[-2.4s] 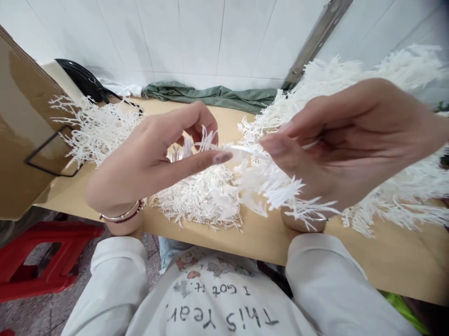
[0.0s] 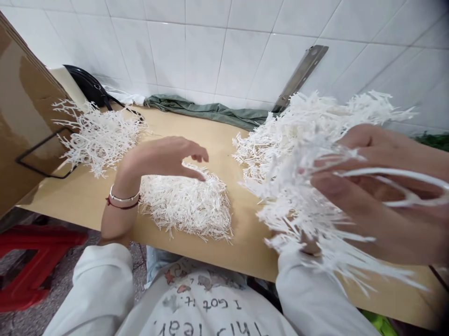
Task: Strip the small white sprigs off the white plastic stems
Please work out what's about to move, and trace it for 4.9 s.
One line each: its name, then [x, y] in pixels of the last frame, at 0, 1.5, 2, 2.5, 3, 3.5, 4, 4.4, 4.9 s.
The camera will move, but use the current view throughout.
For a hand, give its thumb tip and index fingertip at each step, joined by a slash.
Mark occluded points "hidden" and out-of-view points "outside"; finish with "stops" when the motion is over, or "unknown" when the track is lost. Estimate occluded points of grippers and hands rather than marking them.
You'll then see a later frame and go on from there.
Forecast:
white plastic stem with sprigs: [330, 196] [245, 240] [240, 248] [275, 227] [262, 233] [260, 260] [301, 223] [252, 205] [242, 213]
right hand: [306, 171]/[315, 185] [234, 292]/[281, 317] [248, 293]/[260, 294] [268, 213]/[287, 230] [243, 228]/[270, 239] [250, 275]/[273, 274] [285, 215]/[309, 237] [228, 200]/[259, 208] [216, 204]/[246, 211]

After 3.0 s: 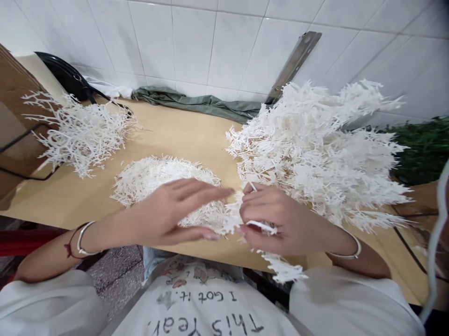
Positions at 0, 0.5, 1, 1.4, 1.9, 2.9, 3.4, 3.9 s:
white plastic stem with sprigs: [256, 229] [254, 256] [295, 216] [246, 200] [235, 209] [317, 240] [238, 246] [264, 241]
left hand: [215, 231]/[223, 195] [206, 267]/[182, 272] unknown
right hand: [237, 224]/[264, 234] [245, 272]/[268, 268] [279, 209]/[303, 230] [221, 196]/[253, 203] [208, 201]/[239, 207] [305, 223]/[339, 251] [233, 250]/[262, 259] [249, 242]/[275, 256]

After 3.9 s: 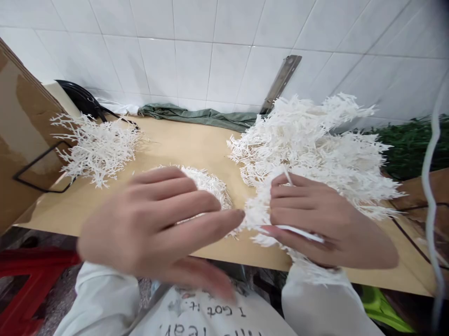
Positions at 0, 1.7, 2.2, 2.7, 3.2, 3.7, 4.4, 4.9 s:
white plastic stem with sprigs: [277, 224] [327, 217] [269, 190] [279, 192] [268, 202] [264, 206] [296, 246] [294, 226]
left hand: [224, 288]/[223, 231] [190, 216]/[186, 212] [216, 219]/[214, 214] [200, 160]/[197, 155] [231, 184]/[231, 174] [246, 215]/[234, 188] [247, 243]/[220, 227] unknown
right hand: [265, 225]/[288, 236] [327, 205]/[354, 229] [259, 169]/[255, 161] [272, 164]/[268, 165] [258, 173]/[266, 187] [256, 173]/[269, 195] [298, 238]/[327, 250] unknown

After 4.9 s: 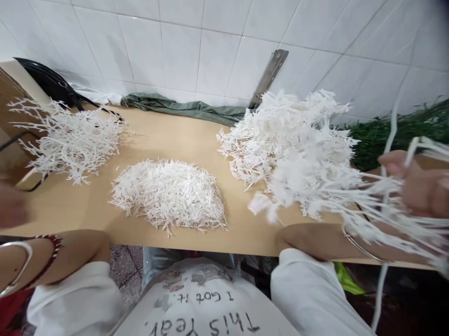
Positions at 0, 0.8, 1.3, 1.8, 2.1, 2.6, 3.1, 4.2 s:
white plastic stem with sprigs: [280, 214] [278, 193] [263, 190] [264, 191] [266, 208] [334, 195] [266, 193] [244, 191]

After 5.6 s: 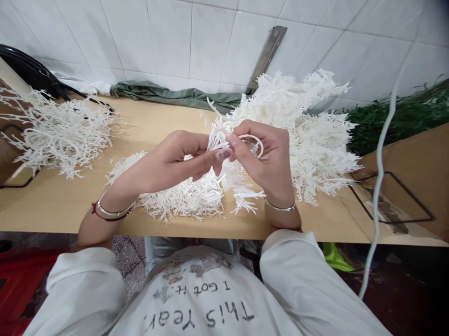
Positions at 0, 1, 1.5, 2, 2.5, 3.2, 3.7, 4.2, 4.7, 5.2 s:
white plastic stem with sprigs: [233, 161] [273, 219] [278, 202] [282, 188] [266, 178] [264, 197] [271, 173] [295, 199] [312, 230] [274, 246]
left hand: [231, 155]/[215, 175] [200, 232]/[172, 245] unknown
right hand: [227, 136]/[235, 158] [270, 192]/[316, 217] unknown

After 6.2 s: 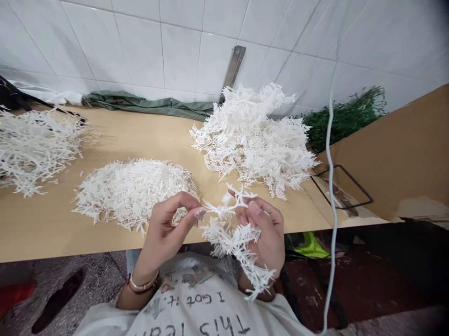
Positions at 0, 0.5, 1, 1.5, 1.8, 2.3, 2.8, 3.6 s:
white plastic stem with sprigs: [235, 233] [246, 233] [234, 232] [292, 213] [260, 215] [250, 226] [241, 237] [224, 250]
left hand: [201, 210]/[199, 218] [204, 216]/[207, 223] [231, 242]/[226, 239] [160, 246]/[152, 265] [153, 182]/[150, 176] [220, 209]/[223, 193] [240, 221]/[244, 197] [225, 261]/[226, 241]
right hand: [248, 201]/[246, 224] [264, 199]/[259, 219] [240, 202]/[243, 228] [329, 187]/[309, 210] [284, 185]/[278, 205] [265, 199]/[261, 204] [253, 210]/[244, 222] [225, 234]/[231, 259]

